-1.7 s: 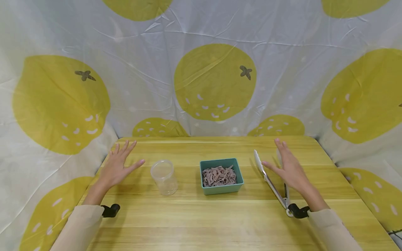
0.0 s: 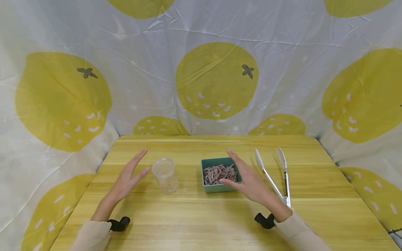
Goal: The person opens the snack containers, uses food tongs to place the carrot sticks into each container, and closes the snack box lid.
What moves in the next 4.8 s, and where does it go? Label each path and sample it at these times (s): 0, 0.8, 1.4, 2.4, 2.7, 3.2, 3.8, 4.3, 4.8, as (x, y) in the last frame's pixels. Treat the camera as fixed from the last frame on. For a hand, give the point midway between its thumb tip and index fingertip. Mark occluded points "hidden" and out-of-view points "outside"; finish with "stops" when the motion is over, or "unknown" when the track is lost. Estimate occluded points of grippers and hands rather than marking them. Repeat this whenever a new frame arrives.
clear plastic jar: (166, 178) (166, 178) (166, 178) (169, 177) (171, 177) (179, 178) (186, 183) (191, 185) (192, 187)
clear round jar lid: (163, 167) (163, 167) (163, 167) (168, 166) (172, 166) (181, 167) (190, 171) (195, 174) (197, 177)
left hand: (142, 160) (151, 170) (160, 174) (168, 173) (171, 172) (180, 175) (188, 178) (192, 182) (194, 186)
right hand: (221, 166) (189, 167) (174, 168) (176, 167) (178, 166) (181, 167) (188, 171) (190, 174) (193, 178)

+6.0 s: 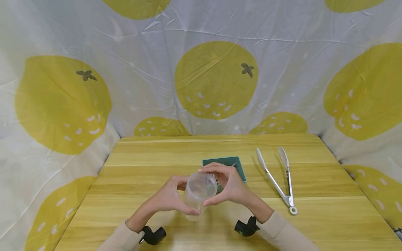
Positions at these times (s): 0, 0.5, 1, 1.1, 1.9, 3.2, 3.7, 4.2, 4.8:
right hand: (198, 188) (200, 182) (196, 180) (196, 180) (198, 182) (201, 187) (203, 185) stops

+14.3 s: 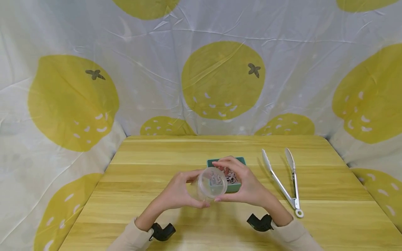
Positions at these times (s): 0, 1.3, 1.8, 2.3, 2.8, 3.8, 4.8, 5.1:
clear plastic jar: (204, 187) (204, 187) (205, 187) (205, 187) (205, 187) (201, 186) (194, 180) (193, 177)
clear round jar lid: (213, 183) (213, 183) (213, 183) (213, 183) (215, 183) (223, 182) (230, 200) (227, 207)
left hand: (206, 189) (206, 189) (206, 190) (207, 190) (207, 190) (203, 188) (194, 179) (192, 176)
right hand: (210, 183) (209, 182) (207, 184) (208, 184) (207, 185) (216, 183) (222, 201) (219, 210)

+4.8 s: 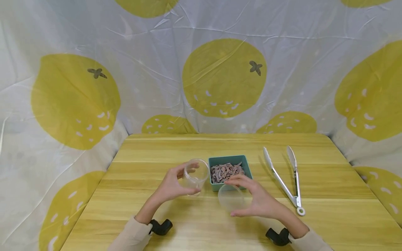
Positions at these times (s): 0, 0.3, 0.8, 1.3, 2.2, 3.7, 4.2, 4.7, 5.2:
clear round jar lid: (231, 198) (229, 205) (225, 213) (224, 216) (224, 219) stops
right hand: (223, 199) (220, 208) (217, 217) (216, 221) (217, 225) (248, 178) (272, 166) (287, 164) (287, 168)

